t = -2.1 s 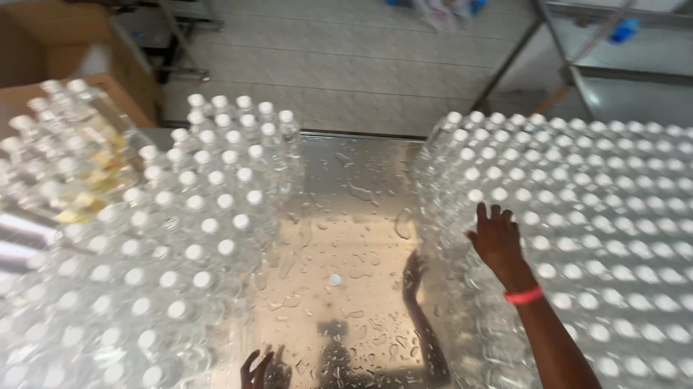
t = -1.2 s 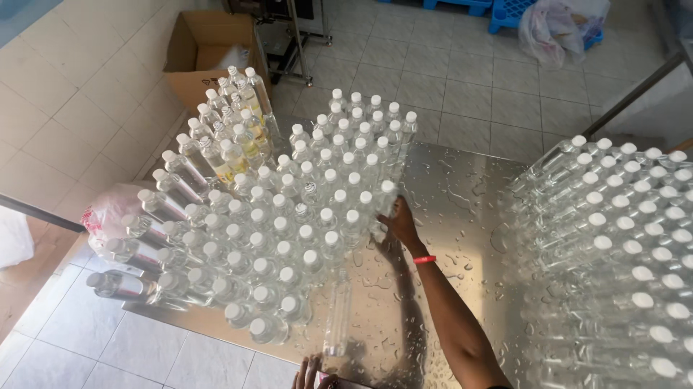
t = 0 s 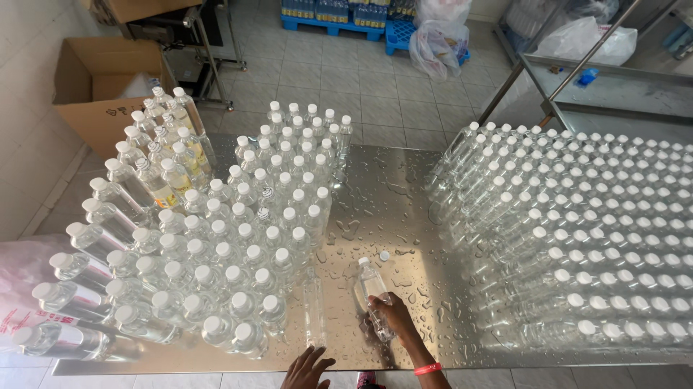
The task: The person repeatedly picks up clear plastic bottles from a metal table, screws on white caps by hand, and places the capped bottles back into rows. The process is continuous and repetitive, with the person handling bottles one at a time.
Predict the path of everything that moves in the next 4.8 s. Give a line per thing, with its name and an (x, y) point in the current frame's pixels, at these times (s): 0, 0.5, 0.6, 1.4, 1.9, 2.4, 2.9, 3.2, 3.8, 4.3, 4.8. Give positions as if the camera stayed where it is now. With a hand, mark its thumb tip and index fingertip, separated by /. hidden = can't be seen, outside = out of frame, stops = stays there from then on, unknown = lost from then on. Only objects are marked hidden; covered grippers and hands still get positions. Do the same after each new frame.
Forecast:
clear plastic bottle with white cap: (375, 296) (378, 278) (381, 280) (418, 321) (416, 305) (402, 312) (418, 296) (477, 254) (498, 240) stops
left hand: (341, 381)/(341, 361) (408, 299)/(374, 273) (409, 293)/(376, 275) (438, 351)/(436, 320) (430, 331)/(422, 305) (411, 337)/(410, 311) (427, 314)/(424, 280) (405, 293)/(413, 268) (374, 270)/(387, 253) (351, 287)/(356, 277) (363, 280)/(376, 259)
right hand: (369, 303)/(383, 299) (375, 317)/(384, 283) (379, 325)/(389, 280) (441, 321)/(427, 296) (432, 288)/(429, 281) (434, 285)/(426, 298) (445, 296)/(444, 299) (490, 238)/(501, 240) (485, 287)/(499, 278) (356, 206)/(374, 200) (418, 199)/(446, 199)

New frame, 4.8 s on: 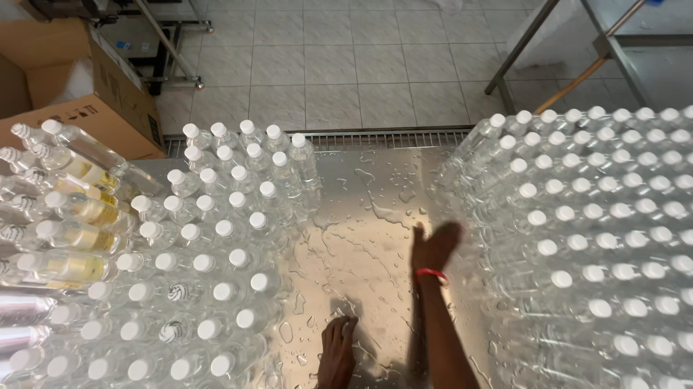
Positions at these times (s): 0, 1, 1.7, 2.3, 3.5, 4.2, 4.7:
left hand: (343, 347)/(358, 319) (354, 342)/(355, 322) (349, 339)/(355, 321) (358, 340)/(355, 319) (353, 338)/(354, 329) (347, 341)/(354, 323) (305, 369)/(318, 346)
right hand: (413, 228)/(452, 223) (309, 236)/(304, 232) (403, 225)/(438, 210) (423, 181)/(451, 177) (325, 154)/(340, 137) (360, 200)/(346, 193) (354, 358)/(342, 351)

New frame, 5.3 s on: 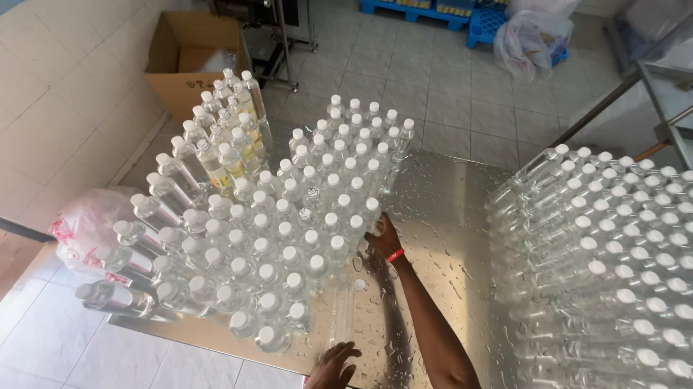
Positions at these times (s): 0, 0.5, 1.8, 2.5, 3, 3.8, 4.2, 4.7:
clear plastic bottle with white cap: (368, 228) (422, 304) (414, 317) (435, 353) (408, 320) (413, 342) (420, 337) (437, 341)
left hand: (358, 368)/(366, 355) (363, 387)/(369, 377) (440, 324)/(418, 299) outside/(451, 347) (418, 349)/(404, 312) (416, 378)/(419, 344) (422, 364)/(427, 328) (438, 379)/(443, 346)
right hand: (359, 233)/(380, 206) (419, 307)/(415, 309) outside/(508, 358) (467, 362)/(465, 333) (444, 300)/(454, 297) (445, 357)/(452, 340) (452, 340)/(458, 332) (465, 338)/(471, 342)

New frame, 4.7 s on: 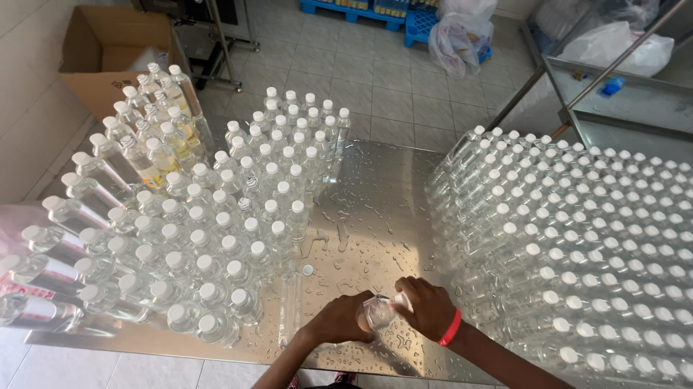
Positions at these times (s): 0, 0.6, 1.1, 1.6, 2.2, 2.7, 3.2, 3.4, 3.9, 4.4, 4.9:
clear plastic bottle with white cap: (374, 313) (373, 329) (388, 306) (452, 297) hidden hidden hidden hidden hidden hidden hidden
clear plastic bottle with white cap: (247, 308) (247, 308) (247, 308) (247, 308) (247, 308) (261, 315) (367, 297) (366, 302) (360, 303) (356, 300) (336, 290)
left hand: (375, 347)/(379, 317) (387, 359)/(390, 333) (396, 328)/(417, 299) (437, 320)/(433, 285) (243, 369)/(232, 367) (252, 388)/(245, 388) (301, 373)/(301, 372) (330, 343)/(330, 345) (335, 340)/(336, 339) (342, 332)/(336, 321) (358, 303)/(341, 277)
right hand: (397, 306)/(405, 310) (406, 314)/(411, 305) (428, 314)/(430, 333) (471, 288)/(476, 283) (438, 271)/(450, 251) (245, 325)/(257, 296) (362, 289)/(354, 294) (360, 298)/(356, 301) (351, 300)/(351, 303) (346, 302)/(347, 295) (325, 336)/(347, 280)

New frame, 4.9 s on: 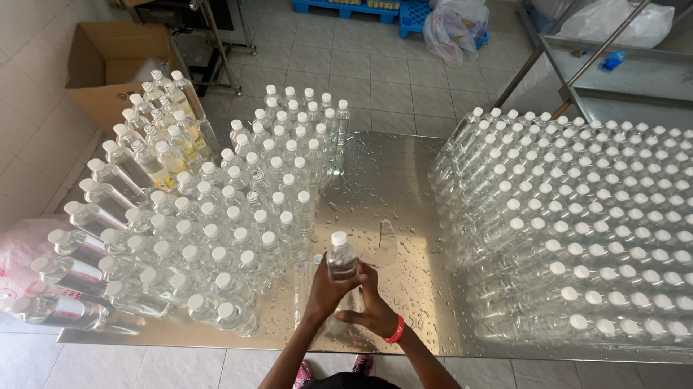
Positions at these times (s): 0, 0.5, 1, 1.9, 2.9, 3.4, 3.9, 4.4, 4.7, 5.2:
clear plastic bottle with white cap: (345, 276) (358, 318) (380, 351) (409, 342) (493, 253) hidden hidden hidden hidden hidden
clear plastic bottle with white cap: (238, 319) (238, 319) (238, 319) (238, 319) (238, 319) (238, 319) (303, 313) (382, 290) (381, 291) (376, 283)
left hand: (368, 285)/(350, 263) (368, 350)/(373, 301) (379, 383)/(396, 361) (429, 366)/(436, 342) (347, 352)/(343, 328) (242, 347)/(214, 335) (249, 358)/(247, 338) (326, 323)/(333, 308) (364, 311)/(365, 300) (399, 291)/(381, 280)
right hand: (338, 318)/(356, 266) (392, 320)/(390, 304) (405, 362)/(417, 339) (449, 324)/(456, 339) (504, 266)/(529, 245) (320, 333)/(315, 310) (292, 328)/(297, 312) (374, 285)/(376, 288) (372, 287)/(378, 291) (374, 305)/(385, 283)

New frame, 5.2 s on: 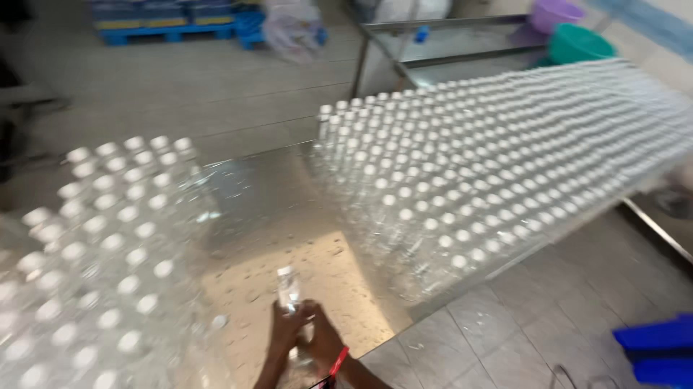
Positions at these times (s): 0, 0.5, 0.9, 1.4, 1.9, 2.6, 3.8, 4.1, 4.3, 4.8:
clear plastic bottle with white cap: (292, 310) (329, 333) (325, 338) (289, 326) (284, 315) (277, 311) (313, 350) (318, 344) (324, 354) (322, 338)
left hand: (315, 310)/(296, 306) (341, 362)/(338, 323) (337, 359)/(336, 316) (320, 336)/(298, 305) (305, 302)/(296, 299) (303, 325)/(284, 296) (323, 382)/(311, 359) (339, 367)/(323, 346) (336, 385)/(332, 362) (336, 344)/(345, 321)
right hand: (295, 336)/(300, 307) (357, 339)/(353, 313) (365, 347)/(367, 318) (350, 319)/(340, 281) (328, 315)/(315, 281) (325, 310)/(312, 277) (332, 362)/(340, 324) (338, 312)/(362, 328) (341, 355)/(352, 327) (360, 334)/(368, 351)

